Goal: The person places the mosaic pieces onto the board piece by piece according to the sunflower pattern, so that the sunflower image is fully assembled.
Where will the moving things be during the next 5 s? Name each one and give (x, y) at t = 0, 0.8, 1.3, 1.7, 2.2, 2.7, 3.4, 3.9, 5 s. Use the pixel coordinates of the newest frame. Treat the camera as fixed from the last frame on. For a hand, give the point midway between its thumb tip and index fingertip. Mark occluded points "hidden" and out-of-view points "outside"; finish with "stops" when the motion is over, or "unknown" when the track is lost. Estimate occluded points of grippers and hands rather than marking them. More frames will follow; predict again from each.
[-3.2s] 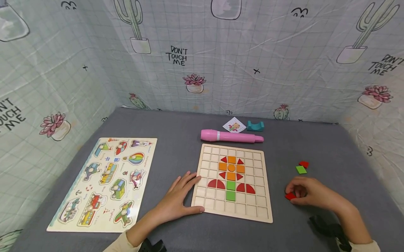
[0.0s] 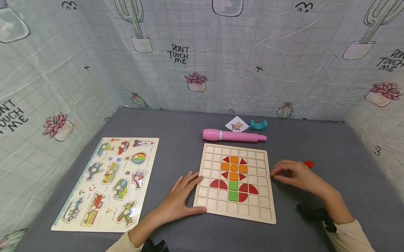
red quarter-circle mosaic piece: (309, 164) (309, 164) (309, 164) (308, 164) (305, 164) (296, 165) (276, 169) (258, 175) (225, 194)
right hand: (273, 178) (303, 166) (308, 167) (307, 167) (303, 166) (294, 168) (274, 171) (256, 179) (223, 198)

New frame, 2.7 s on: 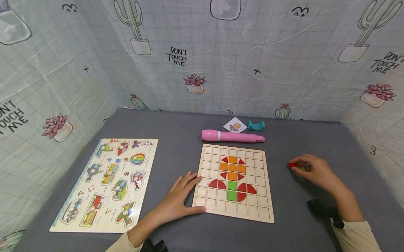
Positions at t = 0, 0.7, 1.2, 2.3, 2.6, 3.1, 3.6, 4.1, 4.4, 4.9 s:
red quarter-circle mosaic piece: (293, 165) (273, 168) (256, 175) (224, 194) stops
right hand: (292, 167) (271, 171) (254, 179) (222, 198) (221, 197) (219, 197) (221, 199) (226, 197) (235, 193) (257, 179)

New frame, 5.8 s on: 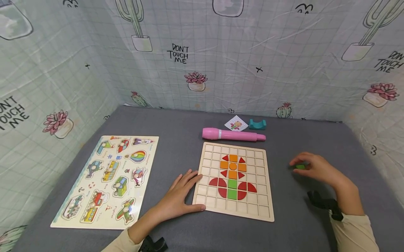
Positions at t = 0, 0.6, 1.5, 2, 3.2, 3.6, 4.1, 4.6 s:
green square mosaic piece: (301, 167) (301, 168) (293, 167) (282, 168) (245, 186) (240, 196) (236, 204) (233, 206)
right hand: (292, 170) (298, 171) (289, 168) (279, 169) (241, 189) (235, 202) (232, 210) (231, 211)

